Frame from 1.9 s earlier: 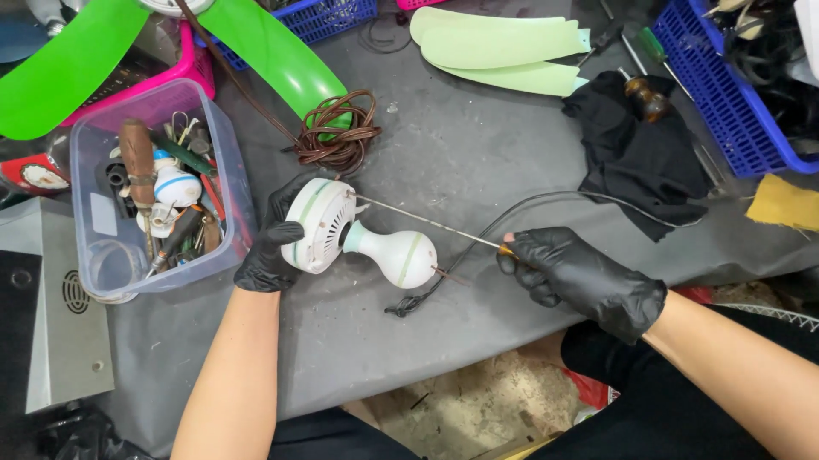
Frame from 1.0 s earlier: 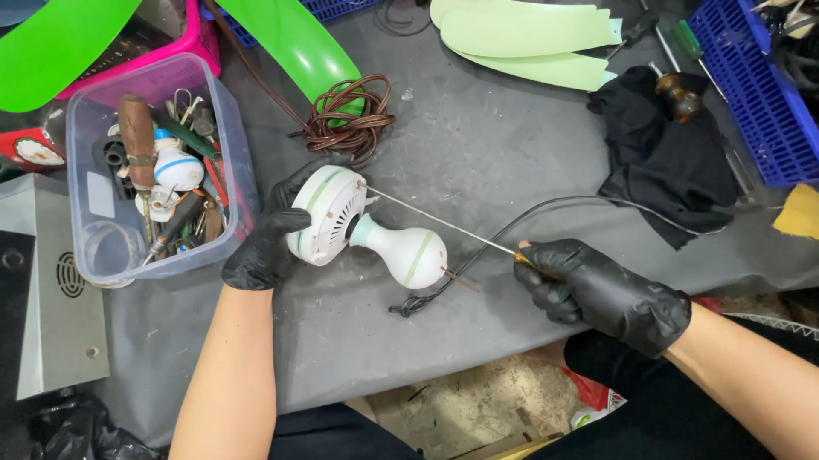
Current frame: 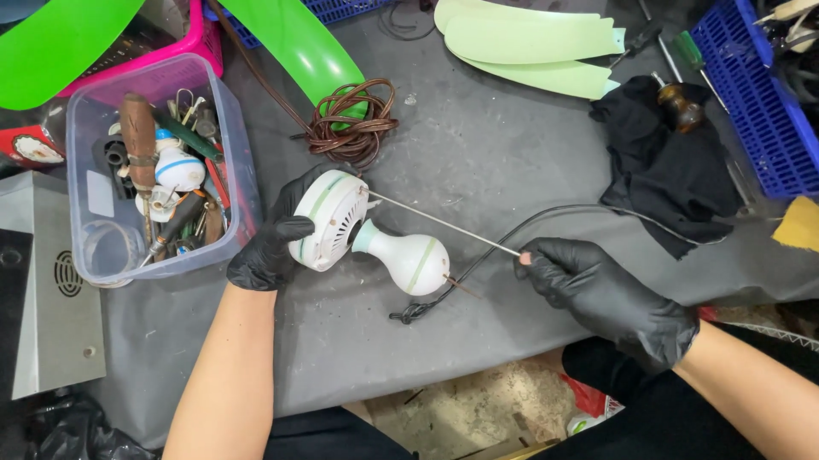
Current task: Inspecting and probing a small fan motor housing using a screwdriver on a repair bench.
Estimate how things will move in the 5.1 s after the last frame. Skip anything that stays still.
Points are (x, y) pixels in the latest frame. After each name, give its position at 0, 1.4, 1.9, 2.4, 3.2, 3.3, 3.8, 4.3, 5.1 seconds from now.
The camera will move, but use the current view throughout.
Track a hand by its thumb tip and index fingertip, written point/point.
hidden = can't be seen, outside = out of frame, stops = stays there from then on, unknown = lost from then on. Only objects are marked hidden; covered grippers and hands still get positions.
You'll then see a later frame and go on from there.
long orange-handled screwdriver: (476, 238) (459, 261) (469, 257) (466, 255) (469, 253) (468, 250) (466, 247) (461, 243) (469, 247)
left hand: (314, 221)/(345, 169) (340, 228)/(341, 177) (337, 232)/(345, 182) (320, 194)/(345, 177) stops
right hand: (521, 254)/(519, 271) (514, 290)/(512, 323) (522, 291)/(517, 266) (507, 272)/(502, 295) (510, 268)/(493, 264) (506, 268)/(495, 260) (528, 269)/(511, 271) (513, 273)/(491, 247) (511, 269)/(498, 262)

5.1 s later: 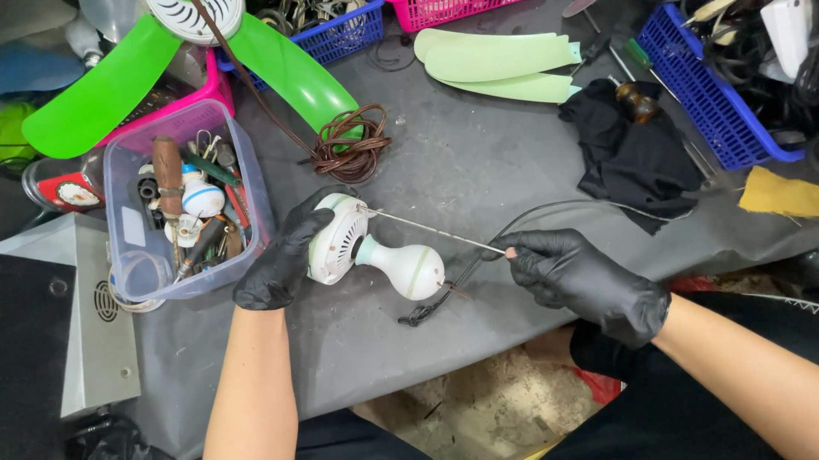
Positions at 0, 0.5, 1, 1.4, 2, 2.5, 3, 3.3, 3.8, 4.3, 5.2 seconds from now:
white fan motor housing: (363, 249) (363, 250) (365, 254) (376, 246) (383, 242) (379, 241) (378, 242) (378, 243) (382, 238) (380, 248) (389, 233)
long orange-handled screwdriver: (466, 240) (466, 245) (464, 241) (471, 246) (481, 236) (489, 235) (469, 244) (481, 229) (481, 211) (468, 253) (477, 228)
left hand: (334, 207)/(348, 191) (331, 206)/(347, 189) (334, 217)/(350, 196) (341, 227)/(351, 180) (349, 250)/(358, 193) (344, 247)/(357, 191) (346, 250)/(356, 190) (347, 250)/(356, 186) (349, 235)/(342, 182) (343, 204)/(345, 184) (359, 189)/(370, 179)
right hand: (506, 255)/(494, 250) (516, 255)/(498, 260) (506, 266)/(483, 245) (520, 262)/(509, 247) (536, 250)/(520, 239) (542, 253)/(533, 234) (522, 261)/(505, 246) (554, 223)/(530, 217) (554, 206)/(539, 202) (517, 264)/(500, 268) (546, 242)/(520, 236)

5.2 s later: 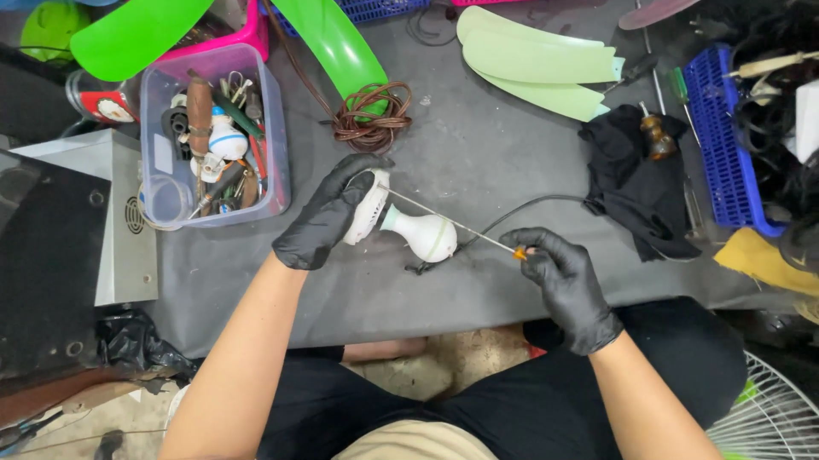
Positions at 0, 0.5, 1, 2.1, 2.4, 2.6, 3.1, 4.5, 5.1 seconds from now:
white fan motor housing: (392, 218) (388, 228) (387, 228) (381, 227) (382, 227) (381, 228) (367, 206) (353, 208) (359, 205)
long orange-handled screwdriver: (471, 230) (464, 246) (462, 250) (444, 253) (460, 239) (455, 241) (437, 220) (417, 222) (434, 230)
left hand: (373, 174)/(385, 164) (381, 201)/(377, 168) (377, 201)/(375, 165) (363, 195)/(367, 161) (372, 200)/(371, 165) (369, 198)/(367, 161) (352, 171)/(351, 138) (345, 177)/(342, 145) (340, 171)/(343, 142)
right hand: (527, 257)/(506, 247) (508, 265)/(493, 258) (514, 265)/(499, 263) (488, 277)/(475, 285) (491, 255)/(489, 254) (497, 256)/(493, 246) (476, 237)/(468, 235) (475, 241)/(459, 228) (471, 242)/(453, 237)

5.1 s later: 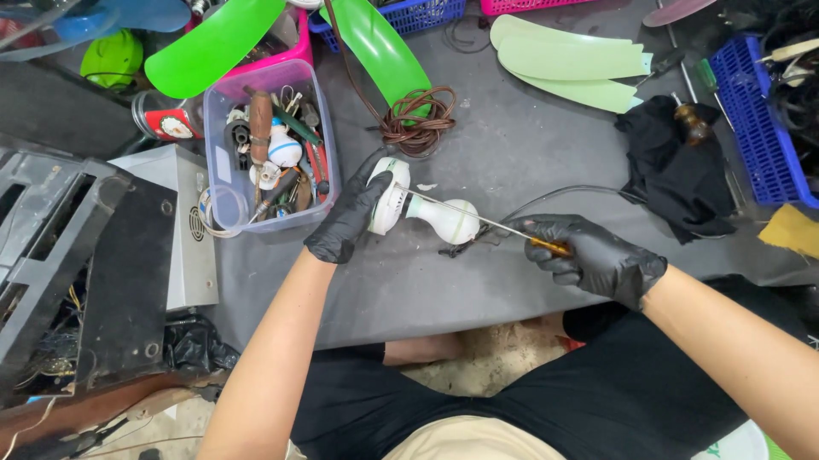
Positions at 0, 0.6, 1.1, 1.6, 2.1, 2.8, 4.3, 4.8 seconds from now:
long orange-handled screwdriver: (489, 222) (482, 202) (478, 218) (479, 207) (481, 208) (486, 212) (484, 204) (486, 221)
left hand: (397, 172)/(396, 146) (397, 167)/(403, 146) (396, 179)/(396, 153) (395, 162)/(388, 145) (387, 166)/(385, 147) (395, 166)/(393, 147) (394, 167)/(396, 149) (387, 192)/(381, 158)
right hand: (528, 231)/(507, 228) (527, 219)/(516, 207) (519, 230)/(512, 232) (526, 224)/(512, 211) (522, 216)/(533, 231) (542, 227)/(519, 212) (520, 218)/(500, 206) (539, 231)/(515, 215)

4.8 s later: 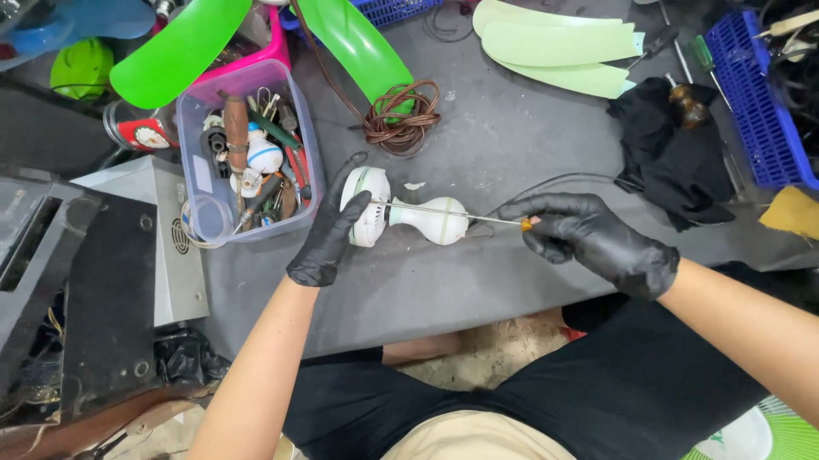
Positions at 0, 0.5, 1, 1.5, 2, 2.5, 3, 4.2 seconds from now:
white fan motor housing: (395, 212) (394, 219) (396, 221) (436, 242) (471, 246) (465, 256) (467, 255) (450, 237)
long orange-handled screwdriver: (476, 217) (467, 231) (512, 189) (503, 166) (535, 173) (535, 173) (535, 173) (538, 184)
left hand: (371, 192)/(364, 156) (364, 201)/(360, 166) (378, 226)/(357, 172) (428, 252)/(390, 196) (486, 269)/(444, 196) (473, 284)/(446, 206) (479, 272)/(454, 203) (441, 252)/(409, 172)
right hand: (531, 225)/(505, 210) (502, 242)/(492, 237) (563, 208)/(553, 194) (512, 205)/(500, 153) (480, 298)/(471, 196) (473, 311)/(464, 204) (480, 301)/(464, 207) (532, 211)/(533, 179)

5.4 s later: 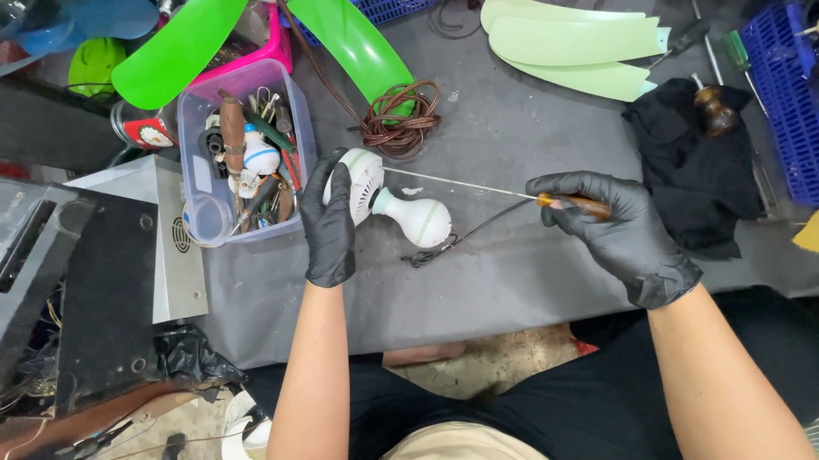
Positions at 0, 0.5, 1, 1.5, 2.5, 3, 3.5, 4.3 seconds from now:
white fan motor housing: (381, 201) (382, 199) (383, 202) (385, 203) (384, 201) (384, 202) (405, 198) (398, 202)
long orange-handled screwdriver: (499, 192) (493, 195) (477, 199) (473, 208) (471, 216) (480, 215) (511, 198) (485, 206)
left hand: (344, 167)/(343, 152) (342, 157)/(339, 148) (345, 162)/(341, 150) (349, 164)/(348, 156) (368, 155)/(373, 143) (363, 159)/(371, 147) (370, 164)/(371, 141) (378, 168)/(371, 144)
right hand: (545, 210)/(538, 188) (533, 205)/(524, 187) (516, 214)/(508, 201) (514, 225)/(495, 215) (506, 239)/(488, 225) (512, 235)/(491, 214) (534, 213)/(530, 194) (528, 231)/(514, 224)

